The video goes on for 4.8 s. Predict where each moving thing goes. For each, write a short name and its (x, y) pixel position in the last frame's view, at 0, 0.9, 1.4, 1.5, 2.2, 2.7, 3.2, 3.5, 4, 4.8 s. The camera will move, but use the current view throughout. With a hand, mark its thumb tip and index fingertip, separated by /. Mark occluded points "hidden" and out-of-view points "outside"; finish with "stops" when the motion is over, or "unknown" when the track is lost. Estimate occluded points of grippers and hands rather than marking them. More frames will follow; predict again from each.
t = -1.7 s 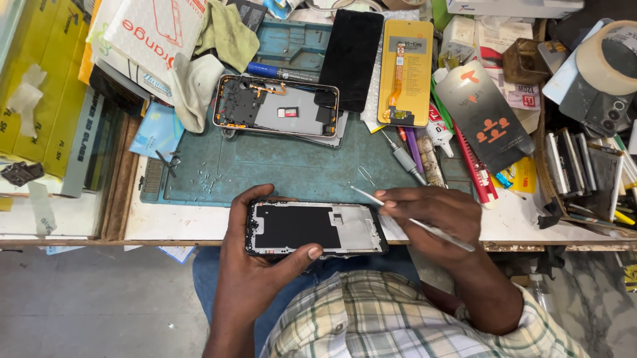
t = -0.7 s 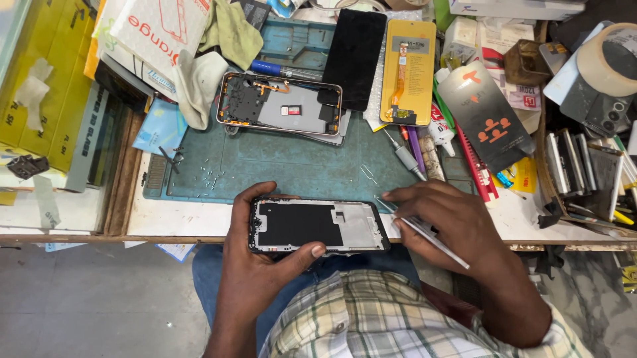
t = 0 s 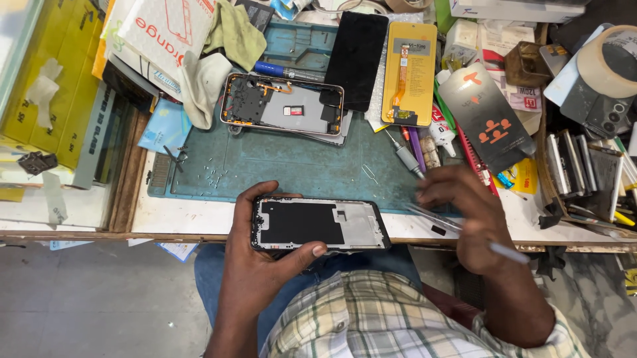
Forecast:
metal tweezers: (466, 233) (387, 214) (390, 216) (391, 217) (370, 215) (361, 214) (355, 223) (370, 222) (355, 218) (348, 207)
left hand: (322, 245)/(275, 187) (323, 263)/(272, 185) (325, 258)/(276, 193) (325, 259)/(276, 194) (324, 256)/(277, 198) (322, 254)/(276, 197) (323, 256)/(276, 198) stops
right hand: (465, 220)/(430, 203) (361, 216)/(355, 196) (363, 218)/(358, 202) (364, 220)/(360, 204) (345, 219)/(341, 207) (338, 223)/(333, 207) (332, 225)/(324, 213) (345, 224)/(338, 211) (331, 222)/(323, 209) (318, 214)/(315, 203)

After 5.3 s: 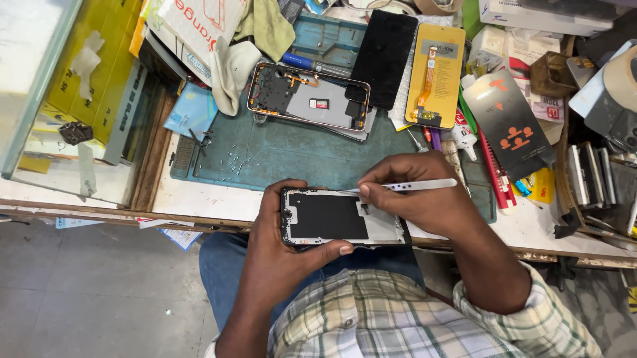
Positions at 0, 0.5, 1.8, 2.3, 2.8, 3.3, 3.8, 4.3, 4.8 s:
metal tweezers: (400, 186) (397, 185) (406, 179) (408, 183) (398, 185) (416, 192) (404, 205) (400, 204) (431, 200)
right hand: (365, 193)/(364, 188) (362, 192)/(362, 188) (370, 190)/(367, 185) (373, 190)/(373, 189) (366, 194)/(365, 188) (383, 197)/(381, 190) (373, 207)/(372, 193) (371, 208)/(369, 194) (401, 196)/(405, 185)

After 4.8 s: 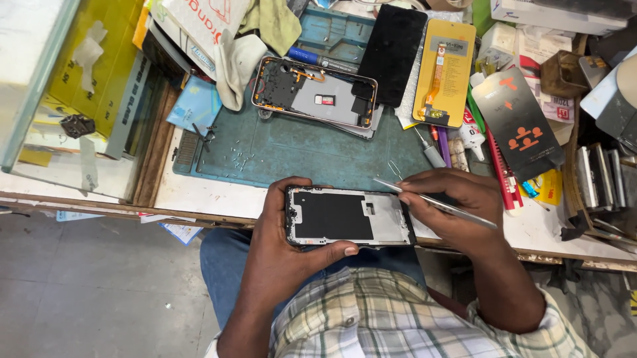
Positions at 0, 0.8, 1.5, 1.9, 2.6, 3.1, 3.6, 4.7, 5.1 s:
metal tweezers: (435, 202) (440, 222) (446, 203) (382, 193) (373, 187) (375, 185) (374, 188) (372, 184) (368, 186)
right hand: (404, 198)/(408, 187) (416, 209)/(422, 200) (413, 206)/(414, 182) (354, 199)/(349, 183) (343, 198)/(342, 184) (342, 196)/(343, 183) (342, 198)/(344, 185) (337, 195)/(342, 182) (334, 196)/(337, 184)

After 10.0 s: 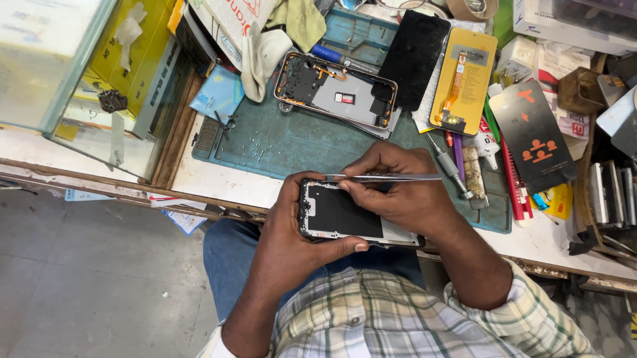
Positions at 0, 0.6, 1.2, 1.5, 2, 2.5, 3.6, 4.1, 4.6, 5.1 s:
metal tweezers: (383, 177) (383, 179) (387, 193) (391, 199) (386, 196) (381, 197) (385, 197) (388, 195) (385, 204) (380, 213)
right hand: (347, 187)/(354, 177) (346, 189)/(353, 178) (354, 198)/(359, 184) (352, 200)/(360, 188) (351, 198)/(358, 188) (347, 198)/(350, 188) (348, 197)/(358, 190) (350, 196)/(361, 188) (349, 200)/(358, 192) (343, 206)/(352, 200)

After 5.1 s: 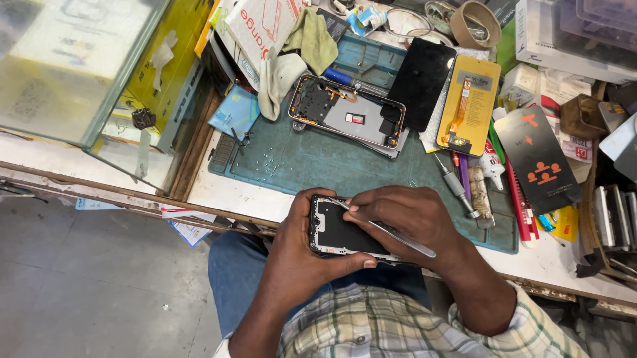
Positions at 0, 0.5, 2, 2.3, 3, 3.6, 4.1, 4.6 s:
metal tweezers: (387, 230) (389, 223) (497, 215) (506, 212) (536, 219) (439, 238) (389, 200) (383, 201)
right hand: (351, 222)/(360, 217) (353, 216)/(359, 210) (454, 202)/(466, 195) (469, 195)/(468, 189) (486, 203)/(468, 182) (391, 225)/(378, 203) (353, 204)/(345, 190) (346, 206)/(339, 192)

